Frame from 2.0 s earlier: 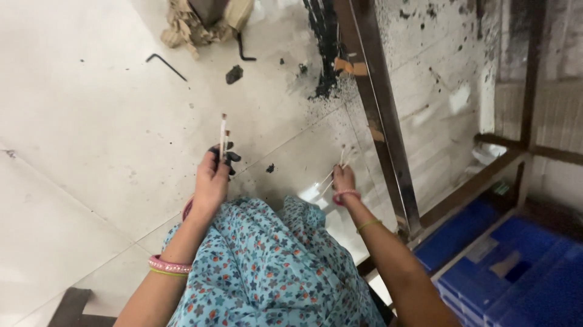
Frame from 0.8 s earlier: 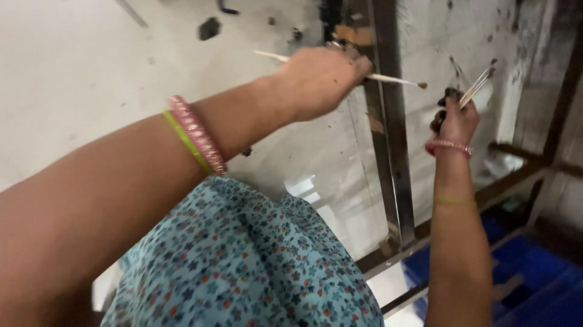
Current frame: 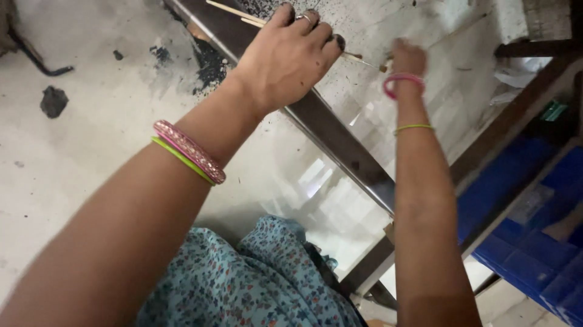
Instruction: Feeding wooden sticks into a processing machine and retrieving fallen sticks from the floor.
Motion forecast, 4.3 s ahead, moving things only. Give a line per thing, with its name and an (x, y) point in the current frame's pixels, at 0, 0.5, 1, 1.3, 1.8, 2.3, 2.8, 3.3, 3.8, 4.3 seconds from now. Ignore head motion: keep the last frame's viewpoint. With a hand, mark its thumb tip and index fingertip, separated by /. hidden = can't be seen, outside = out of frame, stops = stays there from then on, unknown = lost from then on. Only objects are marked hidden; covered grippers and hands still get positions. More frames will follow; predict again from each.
bunch of thin wooden paintbrushes: (287, 32) (307, 50) (356, 31) (369, 18) outside outside (364, 2) (343, 17) (354, 89) (201, 215)
small bunch of thin wooden paintbrushes: (397, 56) (471, 41) outside outside outside outside outside outside outside (292, 122)
left hand: (320, 57)/(326, 46) (331, 70)/(340, 46) (377, 53)/(385, 38) (395, 42)/(401, 26) (419, 26)/(413, 32) outside (428, 47)/(439, 33) (419, 37)/outside (430, 175)/(443, 167) (206, 219)/(203, 216)
right hand: (399, 39)/(394, 55) (443, 40)/(449, 47) outside outside outside outside outside outside outside (299, 139)/(292, 123)

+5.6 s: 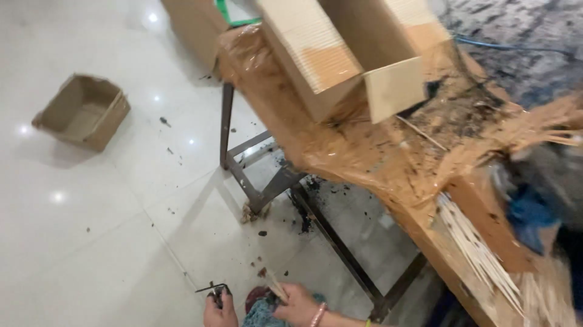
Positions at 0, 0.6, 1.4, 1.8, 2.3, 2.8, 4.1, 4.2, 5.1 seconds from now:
bunch of thin wooden paintbrushes: hidden (311, 291) (514, 323) (477, 295) outside outside outside outside (436, 236)
small bunch of thin wooden paintbrushes: (276, 289) (414, 280) hidden hidden hidden hidden hidden hidden hidden
long thin black hex key: (211, 288) (316, 230) (387, 138) stops
short thick black hex key: (217, 296) (278, 235) (381, 134) stops
left hand: (225, 290)/(223, 292) (317, 239)/(320, 240) outside (474, 312)/(482, 312) outside outside outside outside (431, 270)/(445, 270)
right hand: (277, 308)/(269, 294) (398, 277)/(396, 272) outside outside outside outside outside outside (448, 252)/(446, 240)

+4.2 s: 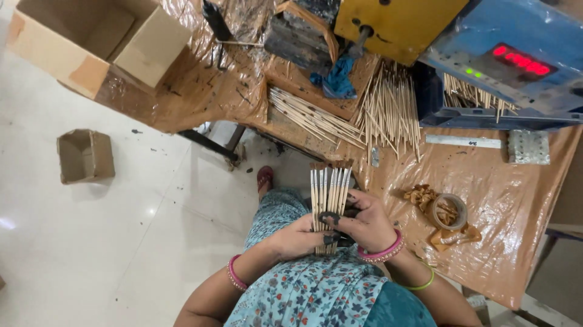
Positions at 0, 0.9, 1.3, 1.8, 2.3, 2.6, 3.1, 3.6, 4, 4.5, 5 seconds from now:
bunch of thin wooden paintbrushes: (328, 204) (265, 124) (261, 125) (244, 114) (238, 113) (248, 117) (246, 120) (254, 120) (257, 115) (253, 108) (253, 107)
small bunch of thin wooden paintbrushes: hidden hidden (302, 100) (327, 82) (320, 102) (300, 107) (288, 99) (293, 94) (330, 84) (321, 98) (315, 98)
left hand: (329, 237)/(342, 226) (269, 162)/(281, 156) (268, 155)/(273, 150) (257, 142)/(269, 129) (255, 136)/(265, 119) (265, 144)/(274, 131) (267, 142)/(275, 126) (265, 142)/(272, 126) (267, 142)/(270, 122) (269, 132)/(280, 123) (271, 129)/(278, 118)
right hand: (330, 220)/(326, 202) (278, 141)/(279, 131) (302, 108)/(304, 93) (329, 89)/(334, 74) (317, 104)/(314, 92) (284, 119)/(287, 103) (271, 114)/(280, 103) (275, 106)/(283, 90) (312, 89)/(309, 87) (295, 109)/(301, 97) (293, 110)/(296, 101)

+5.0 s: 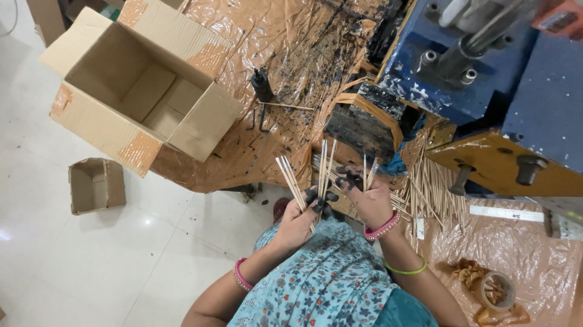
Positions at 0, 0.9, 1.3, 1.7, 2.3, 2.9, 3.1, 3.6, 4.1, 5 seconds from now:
bunch of thin wooden paintbrushes: (306, 184) (317, 182) (327, 179) (305, 179) (338, 178) (336, 181) (344, 172) stops
small bunch of thin wooden paintbrushes: (368, 174) (347, 190) (363, 186) (366, 214) (390, 225) (377, 211) (377, 214) (378, 215) (383, 212) (338, 176)
left hand: (320, 203)/(328, 191) (325, 209)/(328, 195) (326, 201)/(333, 192) (313, 192)/(313, 184) (341, 190)/(342, 181) (328, 193)/(331, 187) (328, 193)/(331, 191) (290, 134)/(289, 133) (270, 115)/(274, 104) (331, 208)/(334, 203)
right hand: (344, 184)/(346, 173) (328, 198)/(324, 191) (342, 193)/(340, 187) (357, 205)/(351, 203) (377, 233)/(379, 214) (379, 222)/(374, 211) (378, 226)/(375, 213) (377, 229)/(375, 219) (380, 230)/(379, 222) (374, 214)/(374, 203)

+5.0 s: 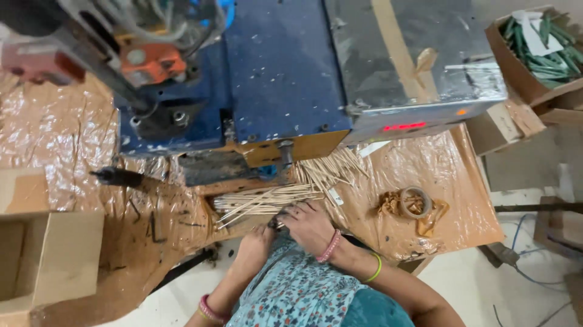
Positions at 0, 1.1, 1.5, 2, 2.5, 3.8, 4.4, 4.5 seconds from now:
small bunch of thin wooden paintbrushes: (251, 213) (227, 220) (183, 232) (199, 188) (176, 118) (195, 155) (174, 110) (173, 107)
single wooden paintbrush: hidden hidden hidden (212, 181) (205, 128) (155, 231) stops
single wooden paintbrush: hidden hidden hidden hidden hidden (233, 168) (216, 134) (222, 130)
left hand: (268, 241)/(269, 234) (220, 235)/(214, 237) (189, 244)/(192, 242) (197, 198)/(189, 205) (195, 130)/(198, 141) (187, 180)/(192, 186) (195, 132)/(194, 138) (194, 130)/(195, 136)
right hand: (293, 229)/(287, 220) (376, 145)/(381, 124) (391, 142)/(388, 124) (267, 175)/(265, 164) (274, 139)/(264, 131) (263, 161)/(261, 151) (266, 138)/(263, 120) (269, 131)/(278, 112)

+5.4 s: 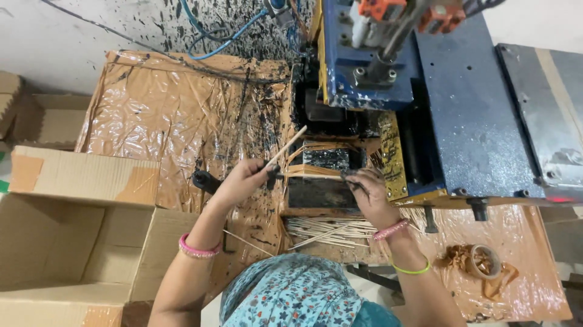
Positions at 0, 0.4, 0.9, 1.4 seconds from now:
small bunch of thin wooden paintbrushes: (284, 148) (284, 115) (260, 124) (329, 193)
single wooden paintbrush: (314, 175) (307, 150) (324, 171) hidden
left hand: (273, 170)/(272, 180) (291, 140)/(292, 144) (260, 153)/(267, 149) (299, 195)/(298, 201)
right hand: (352, 185)/(358, 175) (371, 175)/(365, 159) (376, 185)/(372, 174) (362, 201)/(363, 191)

